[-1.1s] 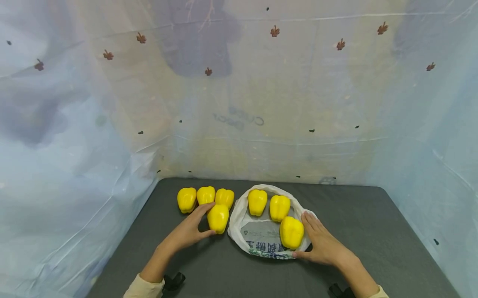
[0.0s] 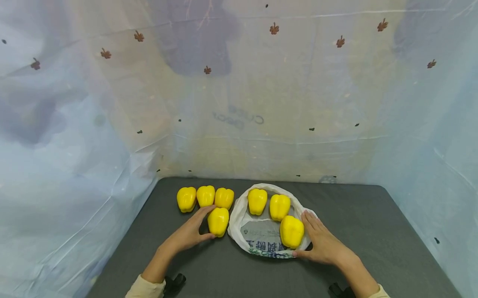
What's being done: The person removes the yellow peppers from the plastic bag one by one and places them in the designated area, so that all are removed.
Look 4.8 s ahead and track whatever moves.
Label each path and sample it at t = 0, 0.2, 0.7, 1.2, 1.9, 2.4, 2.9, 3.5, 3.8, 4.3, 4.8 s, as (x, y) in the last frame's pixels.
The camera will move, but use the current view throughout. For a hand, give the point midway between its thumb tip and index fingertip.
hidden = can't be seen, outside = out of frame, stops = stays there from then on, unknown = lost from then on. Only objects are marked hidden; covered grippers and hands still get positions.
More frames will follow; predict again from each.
left hand: (212, 222) (212, 222) (220, 219) (238, 222) (261, 229) (269, 229) (279, 230) (286, 231) stops

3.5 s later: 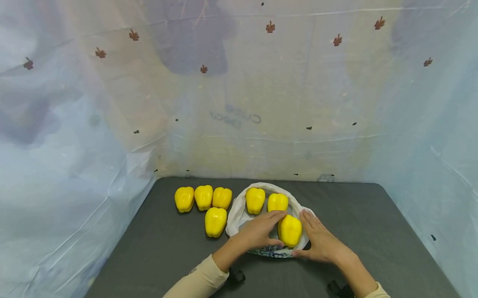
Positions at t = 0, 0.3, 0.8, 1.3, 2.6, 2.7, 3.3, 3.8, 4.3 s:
yellow bell pepper: (290, 231) (290, 231) (290, 230) (289, 232) (269, 220) (266, 219) (254, 214) (237, 208) (222, 205)
left hand: (283, 230) (285, 230) (285, 230) (285, 230) (263, 219) (260, 218) (248, 214) (229, 208) (214, 206)

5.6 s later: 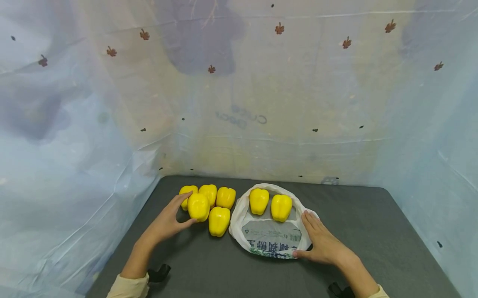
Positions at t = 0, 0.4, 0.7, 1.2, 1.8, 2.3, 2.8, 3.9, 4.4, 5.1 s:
yellow bell pepper: (198, 207) (198, 211) (198, 212) (199, 217) stops
left hand: (190, 208) (190, 211) (190, 213) (191, 217) (192, 219) (191, 219) (199, 214) (231, 208) (244, 206) (254, 203)

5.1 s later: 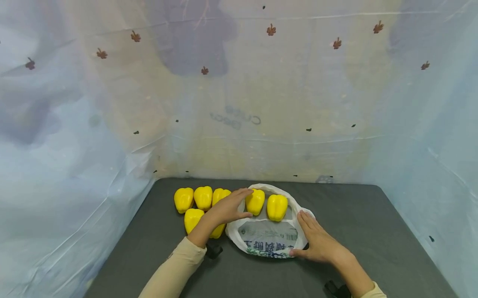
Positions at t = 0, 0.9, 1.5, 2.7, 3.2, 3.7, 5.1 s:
yellow bell pepper: (255, 202) (255, 202) (256, 202) (254, 202) (250, 201) (242, 201) (202, 202)
left hand: (250, 204) (251, 200) (252, 201) (250, 201) (245, 201) (237, 202) (195, 204)

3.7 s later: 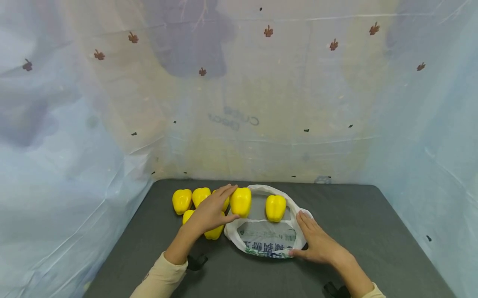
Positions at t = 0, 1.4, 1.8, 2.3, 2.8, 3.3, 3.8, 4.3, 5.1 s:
yellow bell pepper: (240, 202) (200, 203) (188, 204) (174, 209) (168, 214) (169, 219) stops
left hand: (235, 203) (194, 205) (181, 206) (168, 212) (161, 216) (163, 220) (164, 224) (165, 224) (174, 214)

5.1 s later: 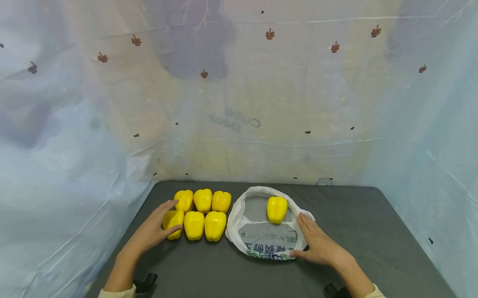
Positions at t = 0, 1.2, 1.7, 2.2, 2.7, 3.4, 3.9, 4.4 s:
left hand: (176, 215) (219, 205) (240, 207) (254, 207) (263, 208) (269, 209) stops

